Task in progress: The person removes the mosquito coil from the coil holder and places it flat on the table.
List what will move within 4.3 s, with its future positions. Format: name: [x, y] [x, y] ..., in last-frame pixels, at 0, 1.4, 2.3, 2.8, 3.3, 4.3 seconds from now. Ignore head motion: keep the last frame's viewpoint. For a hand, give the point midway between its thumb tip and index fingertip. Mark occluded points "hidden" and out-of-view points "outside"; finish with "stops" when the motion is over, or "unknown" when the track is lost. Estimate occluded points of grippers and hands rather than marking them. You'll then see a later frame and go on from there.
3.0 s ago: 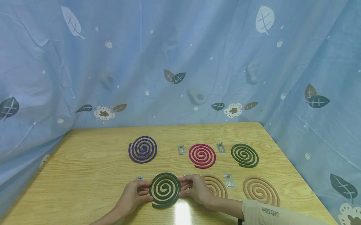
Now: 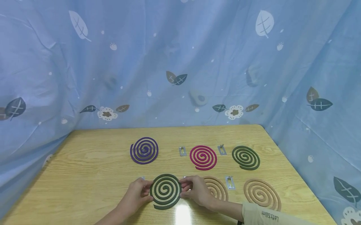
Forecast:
left hand: [153, 194] [145, 163] [139, 143] [137, 141] [138, 141] [135, 143]
right hand: [180, 192] [163, 164] [159, 158] [158, 157] stops

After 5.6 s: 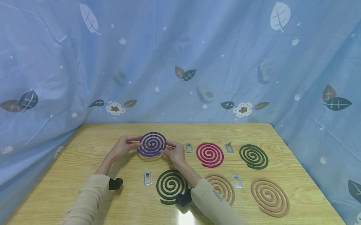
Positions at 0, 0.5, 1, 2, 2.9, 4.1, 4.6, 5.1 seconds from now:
purple mosquito coil: [152, 144] [152, 144] [154, 145] [160, 149] [165, 150] [170, 149] stops
left hand: [141, 141] [142, 142] [143, 143] [149, 149] [153, 150] [159, 149] stops
right hand: [163, 148] [164, 147] [165, 147] [172, 150] [176, 151] [181, 152] stops

